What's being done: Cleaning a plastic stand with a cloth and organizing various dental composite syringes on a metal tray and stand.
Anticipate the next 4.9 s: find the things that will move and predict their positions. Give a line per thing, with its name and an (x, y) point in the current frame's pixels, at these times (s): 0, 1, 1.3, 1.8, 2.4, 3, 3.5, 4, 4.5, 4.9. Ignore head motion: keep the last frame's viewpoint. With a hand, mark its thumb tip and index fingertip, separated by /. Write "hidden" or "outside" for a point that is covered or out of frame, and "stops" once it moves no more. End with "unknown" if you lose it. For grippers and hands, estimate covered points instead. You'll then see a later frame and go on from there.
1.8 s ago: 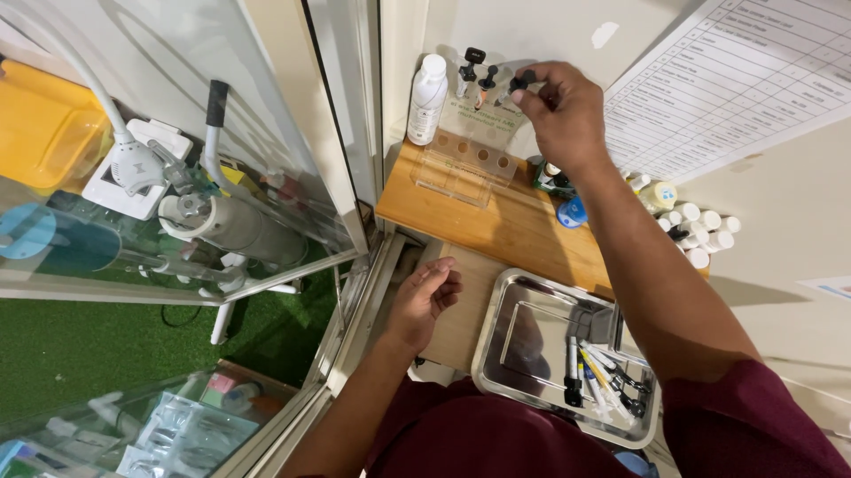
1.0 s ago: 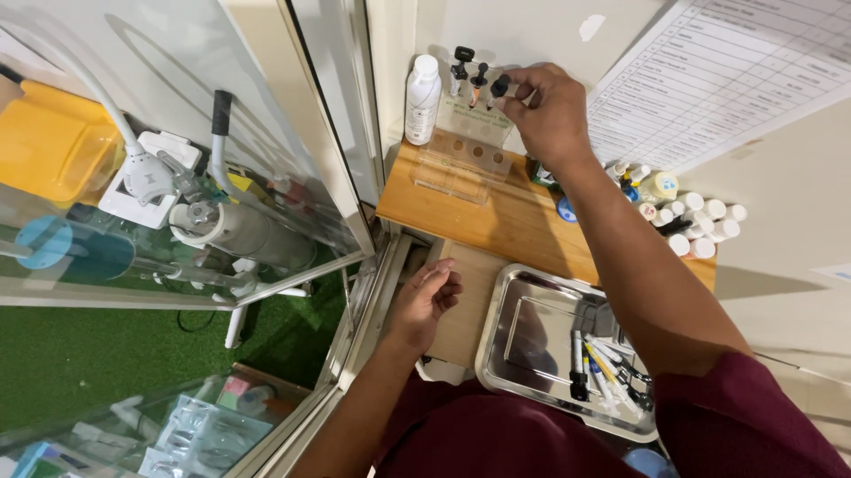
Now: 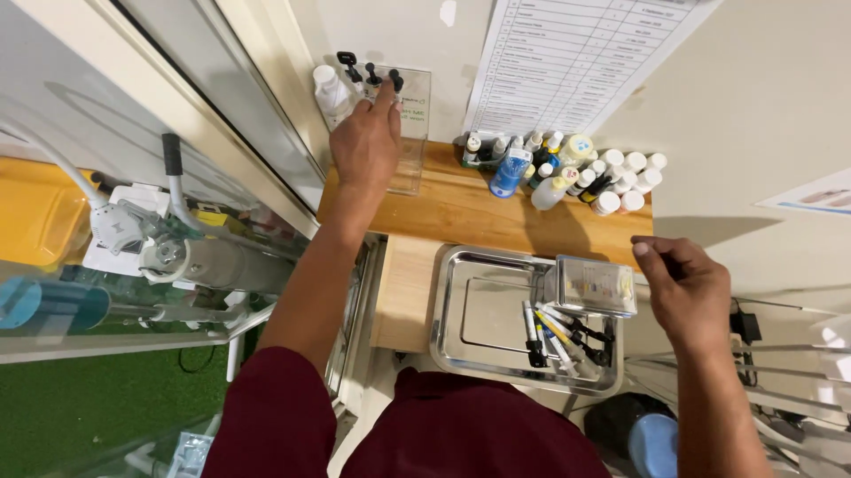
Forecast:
white composite syringe with large black screw handle: (532, 335) (532, 335) (532, 335) (532, 335) (532, 335) (518, 318) (549, 267) stops
left hand: (398, 108)/(388, 79) (401, 113)/(383, 78) (398, 116)/(382, 83) (423, 190)/(417, 172) (522, 315)/(540, 316) (501, 312)/(507, 303) (525, 276)/(526, 258) (516, 270)/(514, 251) stops
right hand: (642, 247)/(642, 243) (419, 202)/(406, 159) (423, 199)/(409, 154) (459, 218)/(451, 184) (595, 303)/(593, 279) (578, 304)/(578, 287) (571, 271)/(568, 257) (573, 266)/(570, 251) stops

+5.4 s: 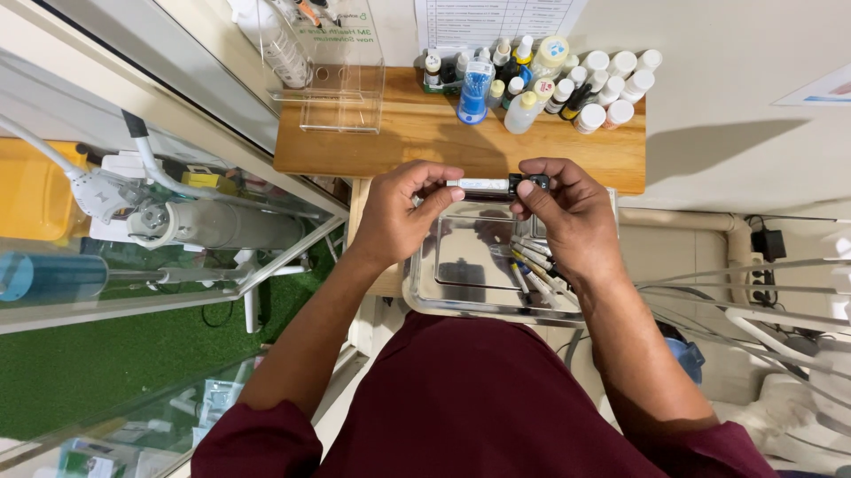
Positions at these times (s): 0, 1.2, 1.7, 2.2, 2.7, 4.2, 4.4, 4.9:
left hand: (459, 195)/(456, 175) (457, 187)/(459, 171) (456, 186)/(460, 167) (449, 183)/(455, 164) (446, 187)/(452, 169) (457, 199)/(459, 180) (456, 199)/(458, 179) (470, 214)/(465, 200)
right hand: (523, 186)/(522, 169) (543, 178)/(528, 175) (543, 179)/(539, 165) (536, 192)/(535, 160) (534, 192)/(537, 162) (542, 189)/(542, 152) (540, 189)/(542, 151) (528, 194)/(535, 157)

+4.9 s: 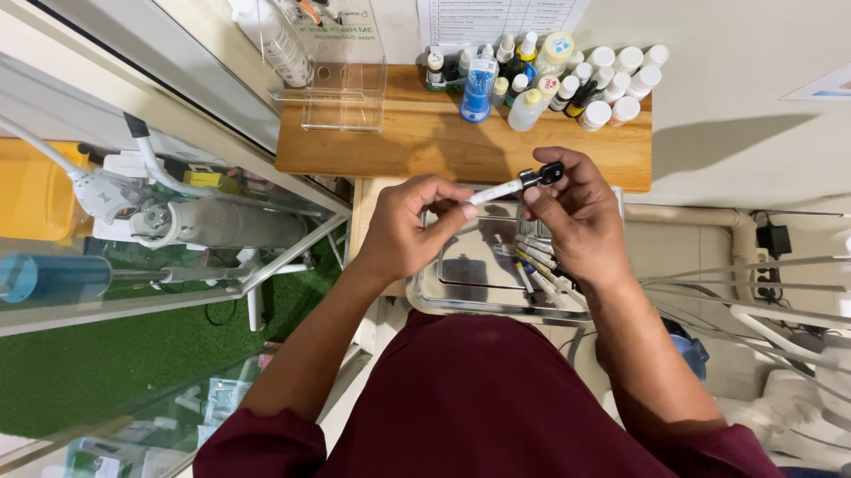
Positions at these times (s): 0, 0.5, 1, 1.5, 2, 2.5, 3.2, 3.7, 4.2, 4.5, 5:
white composite syringe with large black screw handle: (513, 186) (494, 195) (496, 202) (495, 203) (494, 204) (494, 205) (488, 203) (448, 122) outside outside outside
left hand: (472, 214)/(467, 199) (496, 216)/(503, 192) (499, 221)/(501, 199) (498, 221)/(500, 195) (500, 220)/(501, 200) (500, 224)/(501, 199) (486, 218)/(498, 187) (388, 184)/(397, 172) (359, 162)/(361, 142) (298, 68)/(269, 36) (323, 69)/(276, 40)
right hand: (531, 193)/(538, 155) (518, 197)/(520, 155) (514, 199)/(516, 161) (511, 203)/(525, 161) (515, 201)/(525, 163) (515, 202)/(523, 165) (511, 188)/(522, 136) (491, 100)/(488, 87) outside outside outside

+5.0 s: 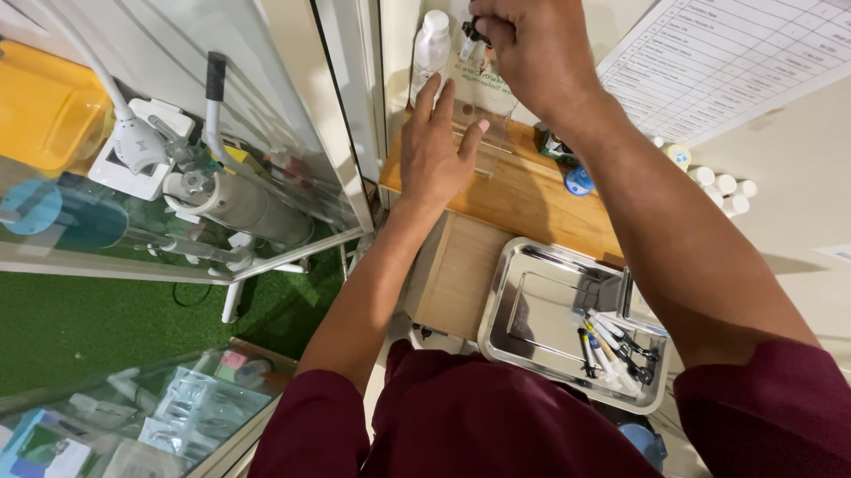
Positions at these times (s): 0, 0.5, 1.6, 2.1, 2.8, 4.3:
white composite syringe with large black screw handle: (472, 37) (463, 52) (480, 66) stops
clear plastic box of colored dental points: (641, 304) (641, 304) (641, 304) (641, 304) (636, 302) (663, 312)
left hand: (483, 122)/(446, 81) (480, 123)/(445, 79) (468, 150)/(454, 115) (628, 328)/(645, 275) (642, 338)/(671, 271) (638, 342)/(667, 270)
right hand: (484, 19)/(475, 9) (475, 39)/(469, 26) (648, 98)/(631, 81) (716, 324)/(736, 307) (685, 358)/(706, 329) (688, 356)/(719, 316)

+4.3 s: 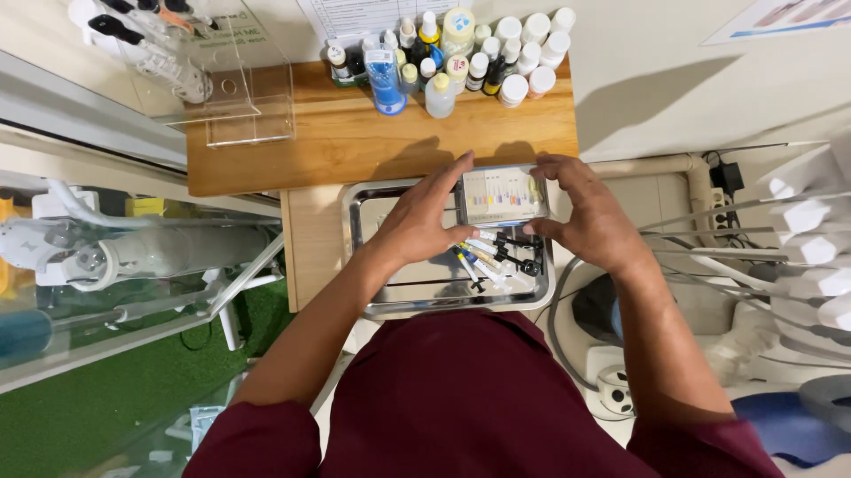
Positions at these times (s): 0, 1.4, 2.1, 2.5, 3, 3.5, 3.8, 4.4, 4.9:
clear plastic box of colored dental points: (503, 194) (503, 200) (400, 219) (400, 219) (405, 215) (388, 234) stops
slim black syringe with yellow and white label: (468, 268) (468, 268) hidden hidden (472, 258) (474, 248) (460, 205) (435, 172) (431, 172)
left hand: (475, 237)/(470, 152) (485, 238)/(495, 145) (392, 255)/(391, 183) (396, 257)/(396, 191) (424, 253)/(427, 199) (453, 257)/(456, 221) (444, 216)/(446, 196) (401, 189)/(404, 167) (391, 186)/(395, 162)
right hand: (528, 230)/(536, 176) (519, 239)/(524, 182) (429, 255)/(414, 206) (431, 258)/(420, 213) (471, 280)/(487, 276) (478, 266)/(488, 257) (480, 221)/(485, 205) (465, 185)/(467, 166) (464, 188)/(463, 166)

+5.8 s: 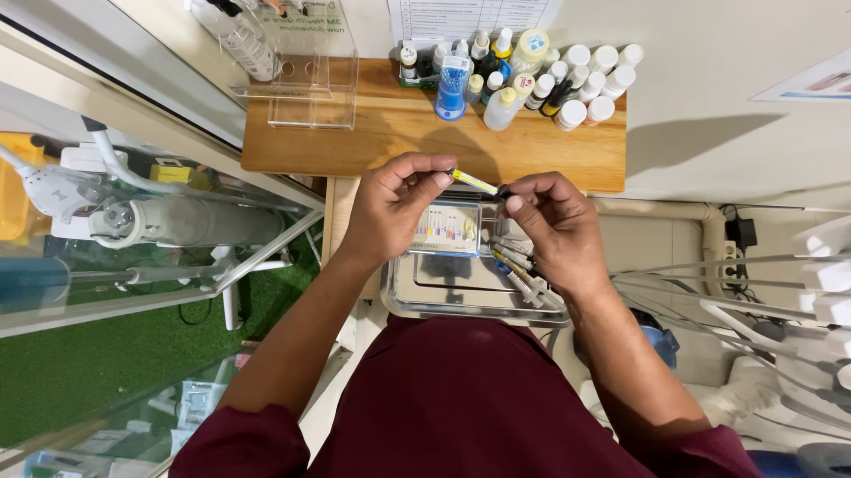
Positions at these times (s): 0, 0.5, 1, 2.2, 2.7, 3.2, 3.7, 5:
slim black syringe with yellow and white label: (476, 183) (478, 188) (477, 184) (484, 186) (481, 185) (481, 188) (473, 184) outside
left hand: (445, 182)/(450, 165) (445, 182)/(451, 164) (445, 182)/(448, 168) (455, 196)/(459, 171) (451, 195)/(455, 174) (449, 196)/(451, 178) (440, 195)/(440, 180) (266, 80)/(267, 68)
right hand: (510, 204)/(514, 193) (502, 215)/(519, 200) (504, 213)/(527, 192) (512, 205)/(531, 193) (514, 202)/(530, 189) (521, 193)/(524, 185) (511, 196)/(515, 178) outside

